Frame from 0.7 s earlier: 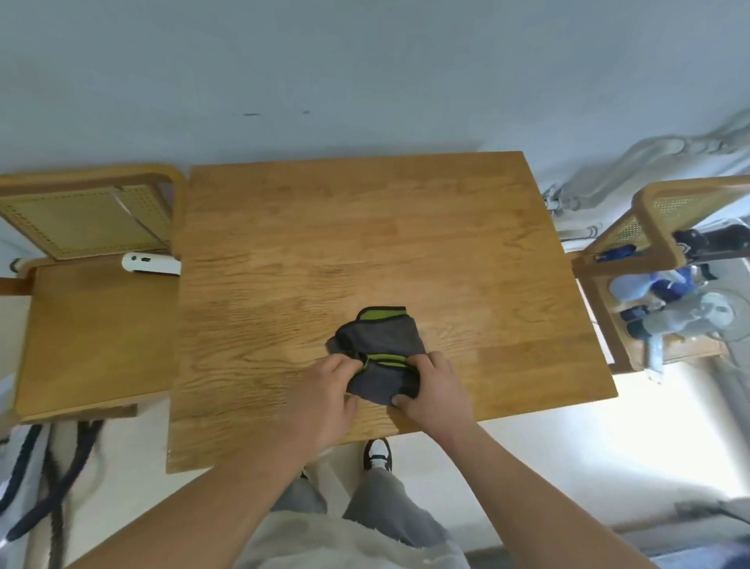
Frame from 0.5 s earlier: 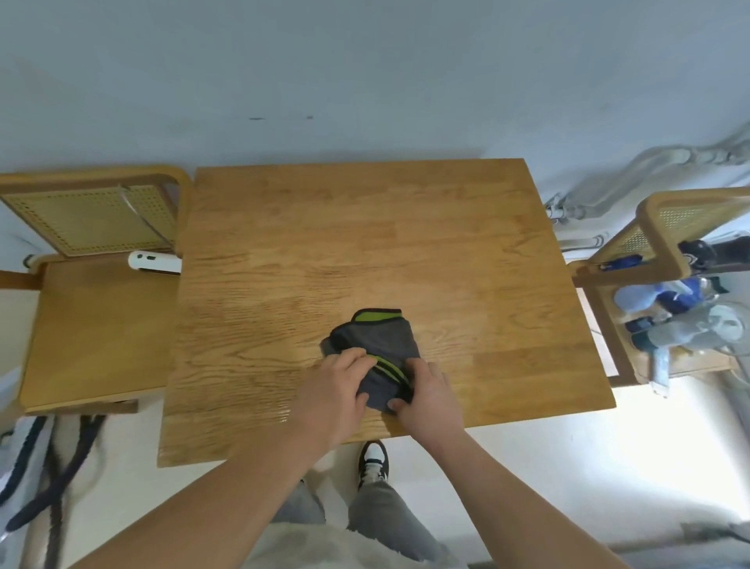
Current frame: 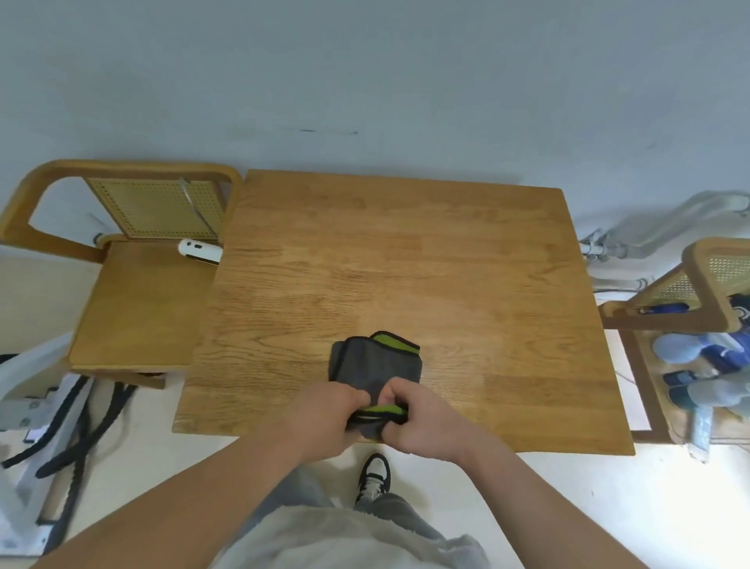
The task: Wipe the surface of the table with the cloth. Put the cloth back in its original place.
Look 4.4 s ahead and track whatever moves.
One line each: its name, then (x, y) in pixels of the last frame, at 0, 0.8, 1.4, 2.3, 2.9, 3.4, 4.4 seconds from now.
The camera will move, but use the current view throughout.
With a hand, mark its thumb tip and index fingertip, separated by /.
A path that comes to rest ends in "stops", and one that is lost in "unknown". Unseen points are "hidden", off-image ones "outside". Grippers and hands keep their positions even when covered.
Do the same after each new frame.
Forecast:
gray and green cloth: (375, 375) (372, 410) (378, 399) (29, 507) outside outside outside
left hand: (360, 425)/(354, 423) (339, 390)/(342, 376) (371, 406)/(351, 396) outside/(6, 491) outside outside outside
right hand: (390, 430)/(389, 417) (413, 388)/(405, 382) (399, 403)/(397, 396) (5, 441)/(22, 456) outside outside outside

